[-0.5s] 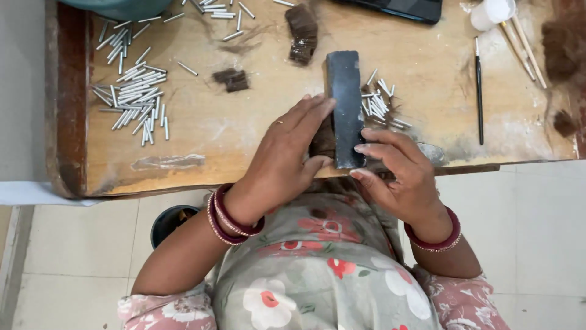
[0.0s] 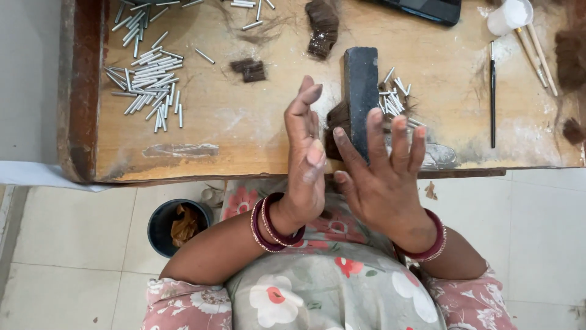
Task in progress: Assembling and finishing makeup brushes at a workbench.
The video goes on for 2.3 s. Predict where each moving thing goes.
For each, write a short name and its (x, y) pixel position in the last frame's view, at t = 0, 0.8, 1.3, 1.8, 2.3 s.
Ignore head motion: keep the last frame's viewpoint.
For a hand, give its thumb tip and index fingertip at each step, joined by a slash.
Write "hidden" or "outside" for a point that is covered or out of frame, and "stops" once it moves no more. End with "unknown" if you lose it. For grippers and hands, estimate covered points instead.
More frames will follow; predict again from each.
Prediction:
small tuft of brown bristles: hidden hidden (334, 150) (367, 174) (367, 177)
left hand: (319, 152)/(312, 91) (314, 147)/(298, 101) (333, 158)/(328, 145) (353, 173)/(345, 162) (348, 172)/(341, 173)
right hand: (343, 171)/(346, 134) (337, 148)/(341, 143) (346, 146)/(351, 144) (376, 175)/(387, 169) (391, 174)/(391, 172)

